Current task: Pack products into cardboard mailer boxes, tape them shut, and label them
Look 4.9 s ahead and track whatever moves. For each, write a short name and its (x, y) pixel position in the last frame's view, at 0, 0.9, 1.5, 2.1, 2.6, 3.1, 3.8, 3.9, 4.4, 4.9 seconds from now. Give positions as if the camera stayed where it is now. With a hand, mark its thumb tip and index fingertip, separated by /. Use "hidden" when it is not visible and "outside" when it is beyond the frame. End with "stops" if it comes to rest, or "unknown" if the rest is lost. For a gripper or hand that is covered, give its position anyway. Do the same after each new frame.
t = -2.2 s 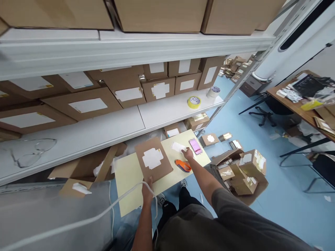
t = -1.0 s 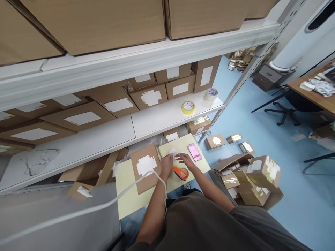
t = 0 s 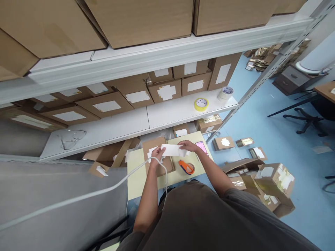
white adhesive label: (167, 150) (167, 158) (166, 160) (159, 159) (164, 154) (171, 162) (172, 163) (174, 163) stops
left hand: (165, 147)/(165, 150) (172, 154)/(172, 155) (170, 154)/(169, 156) (157, 150)/(157, 151) (158, 146)/(156, 149) (175, 159)/(173, 158) (175, 161)/(175, 161) (177, 162)/(177, 161) (180, 163)/(179, 161) (175, 160)/(176, 160)
right hand: (179, 149)/(179, 148) (178, 150)/(175, 149) (173, 152)/(176, 151) (181, 148)/(176, 146) (174, 160)/(174, 161) (176, 160)/(177, 163) (176, 163)/(176, 164) (177, 162)/(177, 163) (179, 162)/(180, 163) (180, 163)/(181, 164)

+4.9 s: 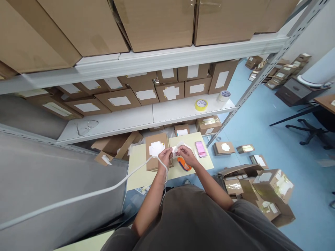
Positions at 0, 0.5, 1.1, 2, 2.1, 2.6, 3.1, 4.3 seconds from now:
white adhesive label: (173, 151) (180, 148) (148, 137) (88, 170) (95, 169) (144, 155) (161, 156) (164, 157)
label backing paper: hidden (182, 145) (176, 145) (109, 155) (112, 157) hidden hidden hidden
left hand: (173, 148)/(174, 150) (183, 149)/(183, 153) (141, 137)/(144, 141) (86, 176)/(94, 175) (92, 174)/(97, 172) (144, 159)/(140, 151) (158, 154)/(159, 156) (160, 154)/(160, 151)
right hand: (177, 150)/(178, 152) (181, 148)/(182, 150) (181, 147)/(187, 151) (104, 150)/(111, 152) (108, 152)/(114, 157) (142, 158)/(148, 163) unknown

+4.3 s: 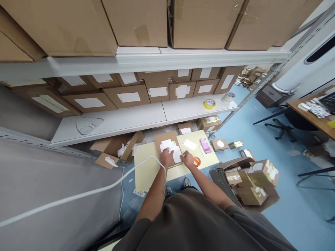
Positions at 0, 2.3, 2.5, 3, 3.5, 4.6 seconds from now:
brown cardboard mailer box with white labels: (169, 149) (152, 150) (169, 143) (233, 159) (273, 192) (267, 202)
left hand: (172, 151)/(171, 149) (148, 164)/(139, 154) (163, 158)/(156, 147) (228, 164)/(228, 153) (280, 188)/(279, 178) (173, 150)/(171, 143)
right hand: (181, 156)/(183, 155) (161, 164)/(161, 158) (178, 161)/(180, 154) (240, 181)/(245, 178) unknown

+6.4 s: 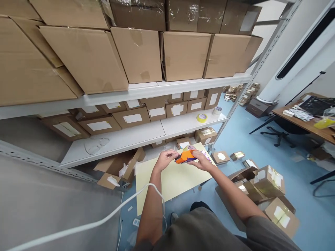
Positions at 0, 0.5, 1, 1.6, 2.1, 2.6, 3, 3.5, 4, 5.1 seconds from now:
orange tape dispenser: (186, 157) (185, 147) (188, 144) (189, 144) (189, 142) (191, 138) (188, 136) (182, 125) (181, 126) hidden
left hand: (179, 155)/(179, 156) (181, 148)/(181, 146) (187, 145)/(187, 148) (187, 143)/(183, 142) (183, 139)/(183, 142) (183, 135)/(183, 138) (176, 131)/(176, 132) (169, 130)/(164, 125) (166, 138)/(157, 132) outside
right hand: (188, 164)/(189, 159) (188, 152)/(187, 149) (189, 148)/(188, 145) (192, 148)/(190, 146) (191, 148)/(189, 142) (192, 144)/(189, 139) (191, 140)/(188, 134) (185, 127)/(183, 124) (183, 128)/(181, 122) outside

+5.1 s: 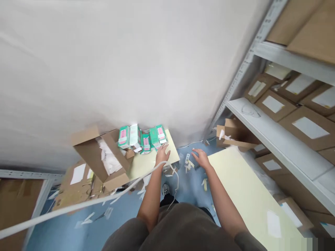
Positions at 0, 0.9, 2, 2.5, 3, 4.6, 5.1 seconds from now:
green and white product box: (135, 135) (132, 134) (225, 150) (247, 185) (246, 179) (243, 166) (241, 165)
left hand: (168, 151)/(169, 145) (137, 139)/(134, 139) (216, 160)/(214, 152) (237, 190)/(238, 185) (238, 183)/(242, 179) (237, 169)/(243, 164) (237, 172)/(244, 166)
right hand: (192, 153)/(190, 151) (137, 138)/(138, 136) (218, 159)/(223, 152) (237, 188)/(242, 186) unknown

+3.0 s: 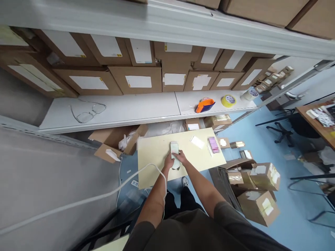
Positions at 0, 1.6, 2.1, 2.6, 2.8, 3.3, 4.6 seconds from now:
green and white product box: (175, 152) (164, 155) (162, 154) (163, 155) (163, 155) hidden (185, 161)
mint green bottle: hidden hidden (164, 153) (167, 152) (171, 147) (182, 147) (192, 139)
left hand: (177, 158)/(174, 151) (165, 158)/(162, 150) (168, 160)/(164, 148) unknown

